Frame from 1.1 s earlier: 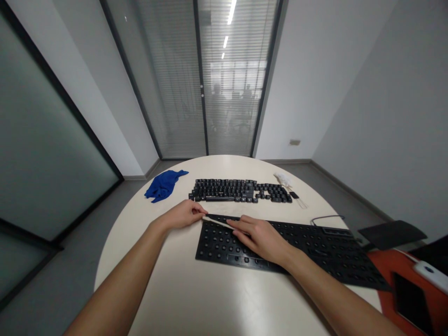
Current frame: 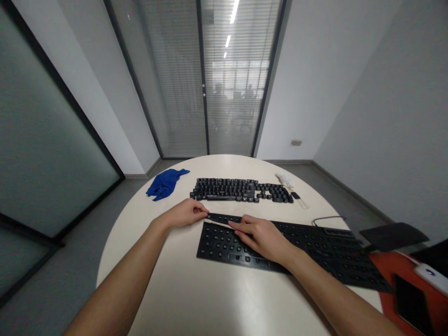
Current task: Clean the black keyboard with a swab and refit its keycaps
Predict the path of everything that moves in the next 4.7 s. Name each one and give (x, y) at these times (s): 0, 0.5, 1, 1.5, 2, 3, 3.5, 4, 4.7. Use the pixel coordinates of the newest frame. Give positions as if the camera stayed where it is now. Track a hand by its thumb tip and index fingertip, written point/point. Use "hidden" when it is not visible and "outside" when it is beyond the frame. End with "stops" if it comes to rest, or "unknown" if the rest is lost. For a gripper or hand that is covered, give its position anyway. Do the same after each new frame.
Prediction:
white cleaning swab: (220, 223) (221, 223) (227, 223) (228, 224) (230, 229) (225, 226) (221, 227) (220, 229) (220, 232)
left hand: (208, 216)/(209, 218) (209, 216)/(208, 216) (210, 216)/(208, 216) (211, 216)/(208, 216) (211, 216)/(209, 216) (209, 216)/(217, 214) stops
right hand: (237, 232)/(226, 223) (239, 233)/(227, 224) (244, 232)/(231, 223) (247, 233)/(233, 224) (249, 236)/(235, 229) (246, 232)/(230, 228) (243, 233)/(228, 230) (241, 235)/(227, 230) (242, 235)/(227, 233)

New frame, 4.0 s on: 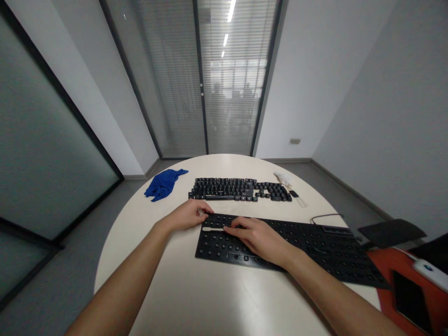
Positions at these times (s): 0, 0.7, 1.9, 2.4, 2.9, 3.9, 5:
white cleaning swab: (216, 230) (216, 233) (217, 232) (216, 234) (216, 234) (216, 240) (216, 238)
right hand: (236, 235)/(223, 231) (237, 236)/(223, 234) (238, 236)/(223, 234) (238, 237)/(223, 235) (238, 238)/(222, 237) stops

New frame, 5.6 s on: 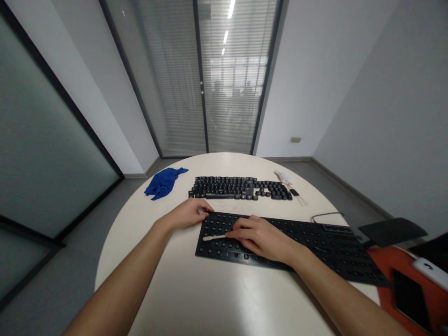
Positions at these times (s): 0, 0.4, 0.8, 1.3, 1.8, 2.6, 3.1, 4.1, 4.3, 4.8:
white cleaning swab: (216, 237) (216, 238) (216, 238) (214, 243) (214, 242) (227, 243) (229, 246) (229, 239) (228, 234) (227, 231)
right hand: (239, 238)/(224, 238) (238, 239)/(224, 239) (238, 239)/(224, 238) (236, 244)/(222, 244) (237, 241)/(224, 241) (249, 242)/(235, 245) (251, 243)/(237, 245) (250, 239)/(238, 242) (247, 235)/(237, 236) (246, 233)/(235, 234)

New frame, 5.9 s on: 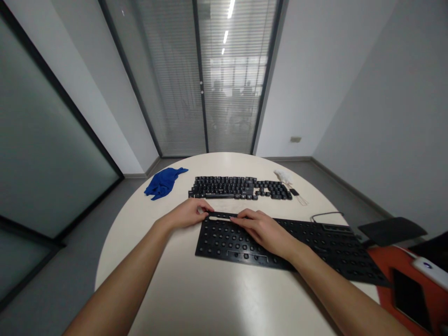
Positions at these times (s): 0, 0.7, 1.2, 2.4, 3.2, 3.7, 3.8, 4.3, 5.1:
white cleaning swab: (222, 219) (227, 221) (227, 214) (227, 212) (231, 214) (232, 214) (232, 214) (232, 216) (234, 222)
right hand: (244, 227)/(227, 221) (248, 225)/(233, 221) (247, 221)/(233, 215) (247, 219)/(234, 214) (251, 220)/(238, 217) (252, 219)/(239, 216) (252, 220)/(239, 217) (251, 221)/(238, 219) (251, 226)/(240, 225)

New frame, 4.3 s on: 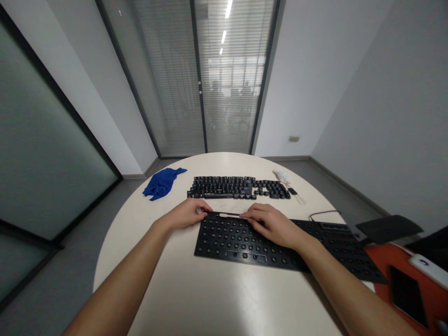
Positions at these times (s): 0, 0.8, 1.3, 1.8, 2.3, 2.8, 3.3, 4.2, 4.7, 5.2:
white cleaning swab: (232, 216) (233, 221) (233, 222) (231, 227) (231, 227) (230, 227) (227, 227) (232, 235) stops
right hand: (251, 220)/(238, 218) (251, 225)/(239, 224) (250, 226)/(239, 226) (248, 231)/(237, 231) (248, 233)/(239, 233) (247, 230)/(237, 230) (242, 230)/(233, 228) (247, 237)/(240, 237) stops

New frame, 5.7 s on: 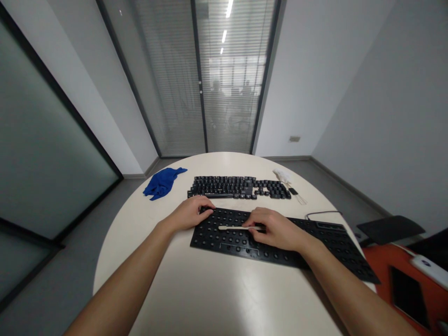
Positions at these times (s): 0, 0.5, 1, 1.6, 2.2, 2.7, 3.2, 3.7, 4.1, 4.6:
white cleaning swab: (236, 228) (235, 223) (232, 220) (230, 215) (231, 210) (234, 208) (235, 211) (236, 217) (238, 219) (239, 222)
right hand: (253, 230)/(245, 231) (251, 226)/(244, 225) (248, 220)/(238, 219) (247, 217)/(237, 214) (247, 216)/(236, 212) (250, 214)/(240, 210) (252, 215)/(241, 213) (251, 220)/(241, 218) (253, 220)/(243, 219) (254, 224)/(245, 223)

